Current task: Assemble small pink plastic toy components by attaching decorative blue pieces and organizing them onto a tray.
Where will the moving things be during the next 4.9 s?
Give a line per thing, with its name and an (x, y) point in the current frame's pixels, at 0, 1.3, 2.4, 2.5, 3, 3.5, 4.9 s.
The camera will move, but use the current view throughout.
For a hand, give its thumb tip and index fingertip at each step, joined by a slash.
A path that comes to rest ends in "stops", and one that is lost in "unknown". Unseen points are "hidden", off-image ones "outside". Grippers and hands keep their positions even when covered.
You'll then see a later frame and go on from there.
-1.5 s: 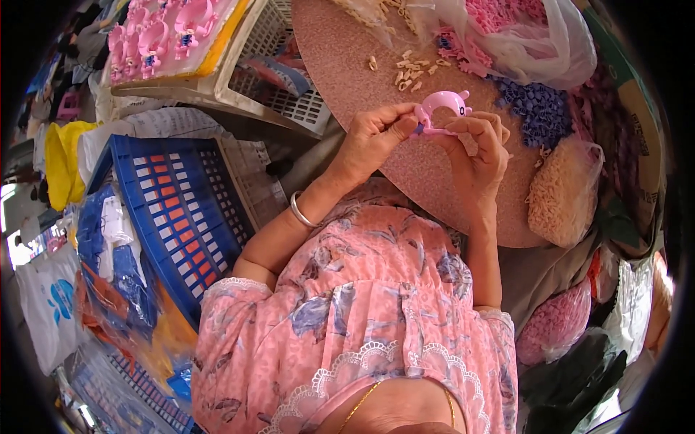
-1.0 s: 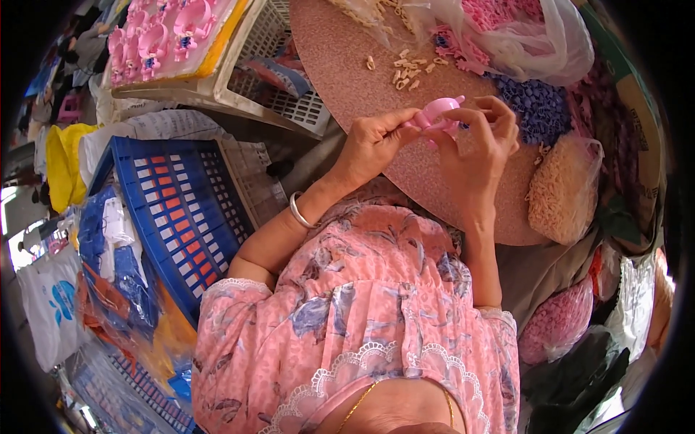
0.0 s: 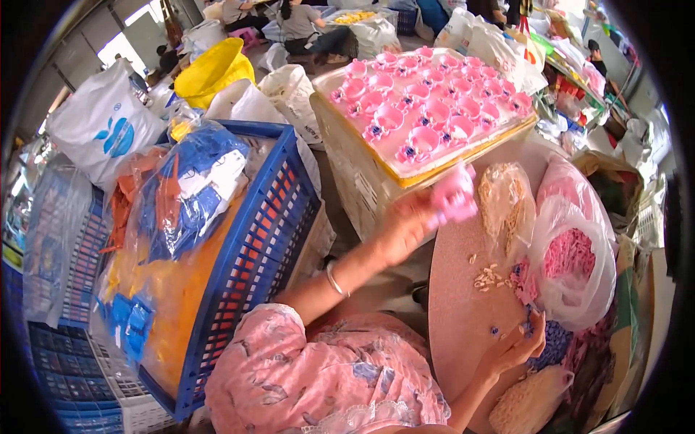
left hand: (436, 209)/(439, 197) (462, 133)/(461, 118) (452, 311)/(461, 303) (456, 312)/(465, 303) (456, 311)/(464, 303) (460, 320)/(468, 312) (451, 304)/(457, 297)
right hand: (524, 327)/(542, 314) (506, 360)/(512, 355) (562, 361)/(575, 357) (580, 354)/(599, 348) (570, 310)/(579, 303) (577, 334)/(583, 322) unknown

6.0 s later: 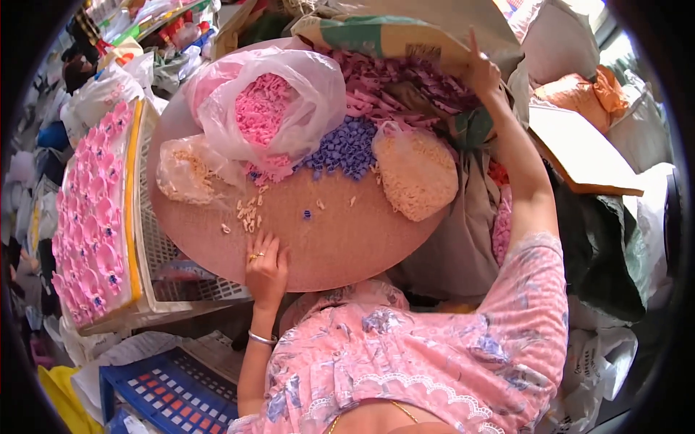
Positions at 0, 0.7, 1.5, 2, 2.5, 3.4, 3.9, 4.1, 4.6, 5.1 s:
large brown and green paper sack: (418, 60) (406, 58) (437, 81) (415, 80) stops
left hand: (283, 251)/(275, 239) (281, 257)/(275, 245) (277, 274)/(274, 263) (281, 265)/(275, 257) (269, 233)/(243, 206) (239, 202)/(235, 187) (276, 252)/(253, 231) (287, 253)/(264, 231) (293, 261)/(270, 239) (288, 262)/(272, 245)
right hand: (462, 60)/(465, 28) (473, 42)/(482, 11) (451, 52)/(451, 43) (424, 82)/(426, 81) (385, 92)/(381, 75) (289, 243)/(265, 235) (337, 203)/(318, 193) (350, 202)/(332, 196) (344, 199)/(342, 191) (340, 199)/(339, 191)

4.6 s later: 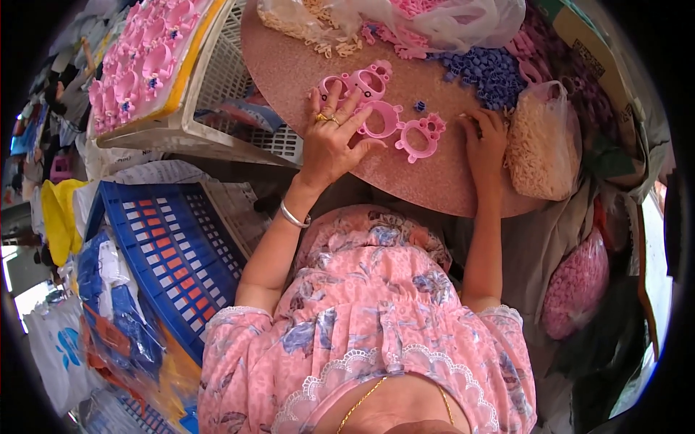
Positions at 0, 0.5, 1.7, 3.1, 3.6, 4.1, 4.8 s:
pink ring-shaped toy shell: (335, 91) (333, 92) (330, 81) (318, 72) stops
pink ring-shaped toy shell: (371, 81) (371, 81) (357, 63) (359, 69) stops
pink ring-shaped toy shell: (377, 119) (377, 119) (377, 119) (377, 119) (377, 119) (369, 102) (372, 96)
pink ring-shaped toy shell: (420, 137) (420, 137) (420, 137) (420, 137) (420, 137) (427, 112) (426, 80)
left hand: (381, 145)/(369, 108) (373, 143)/(367, 116) (341, 97)/(324, 71) (349, 95)/(341, 66) (354, 114)/(342, 84) (420, 140)/(415, 108) (444, 199)/(457, 181)
right hand: (467, 120)/(470, 111) (464, 118)/(467, 109) (374, 83)/(364, 64) (515, 48)/(524, 36) (525, 36)/(532, 28) (468, 170)/(469, 146) (487, 139)/(485, 113)

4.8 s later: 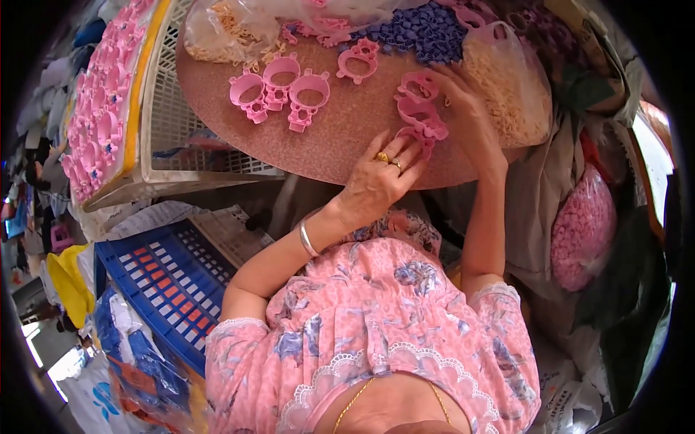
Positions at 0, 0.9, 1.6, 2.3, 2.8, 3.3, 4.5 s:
pink ring-shaped toy shell: (415, 141) (349, 107) (342, 108) (340, 113) stops
pink ring-shaped toy shell: (420, 114) (384, 88) stops
pink ring-shaped toy shell: (419, 87) (427, 74) (425, 114) (423, 85) stops
pink ring-shaped toy shell: hidden hidden hidden outside (398, 135) (405, 121) (383, 130)
left hand: (409, 176)/(417, 154) (340, 140)/(357, 124) (384, 145)/(385, 118) (396, 177)/(399, 159) (398, 200)/(402, 174) (406, 186)/(403, 147) (393, 171)/(418, 153)
right hand: (441, 102)/(430, 75) (428, 117)/(430, 97) (422, 140)/(439, 112) (474, 0)/outside (433, 52)/(435, 53) outside (524, 27)/(528, 25)

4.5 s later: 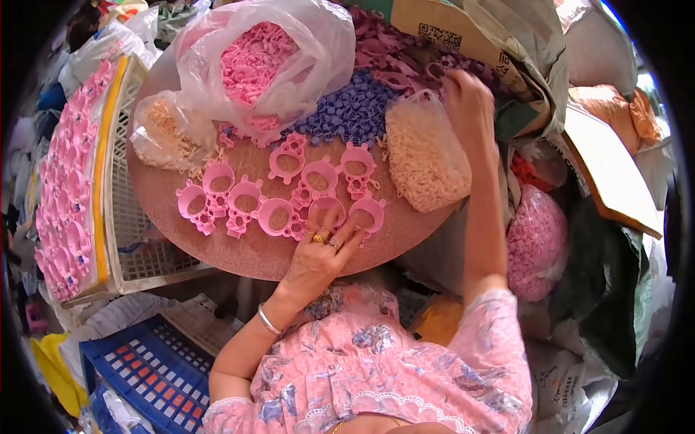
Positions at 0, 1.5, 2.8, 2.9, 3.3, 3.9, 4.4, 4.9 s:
pink ring-shaped toy shell: hidden (232, 258) (173, 177) (167, 179) (158, 182) stops
pink ring-shaped toy shell: hidden (231, 238) (313, 190) (305, 200) (260, 265) (236, 233) (228, 241) (228, 241)
pink ring-shaped toy shell: hidden (237, 248) (319, 199) (312, 209) (263, 272) (314, 217) (280, 266) (264, 243)
left hand: (341, 252)/(359, 231) (193, 221)/(229, 208) (168, 167)/(178, 157) (166, 162)/(171, 148) (241, 256)/(255, 244) (242, 237)/(223, 245) (308, 291)/(293, 273) (299, 269)/(288, 252)
right hand: (445, 80)/(449, 76) (278, 234)/(237, 235) (345, 204)/(349, 202) (337, 213)/(337, 209) (291, 256)/(266, 243) (352, 217)/(344, 212) (303, 253)/(275, 244) (374, 163)/(358, 154)

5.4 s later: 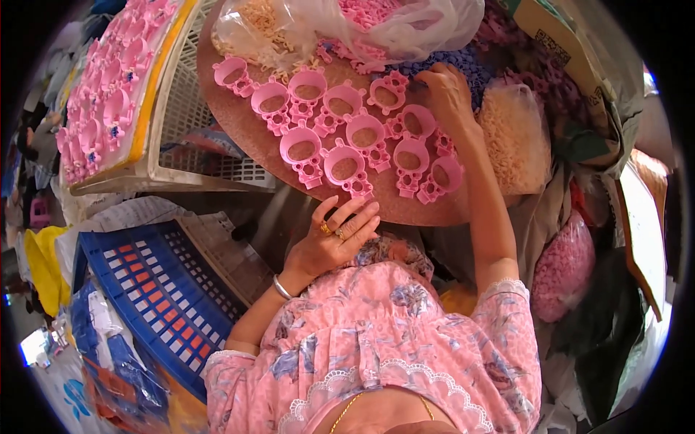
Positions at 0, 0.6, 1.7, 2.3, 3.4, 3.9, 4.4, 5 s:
pink ring-shaped toy shell: (388, 92) (385, 92) (360, 80) stops
small blue plastic piece: hidden hidden (398, 83) (413, 89) hidden (369, 82) (376, 77) (384, 91)
right hand: (429, 87)/(420, 76) (411, 91)/(407, 82) (404, 79)/(392, 72) (417, 89)/(415, 82) (402, 89)/(384, 85) (392, 83)/(381, 69) (389, 85)/(381, 76) (397, 86)/(385, 75)

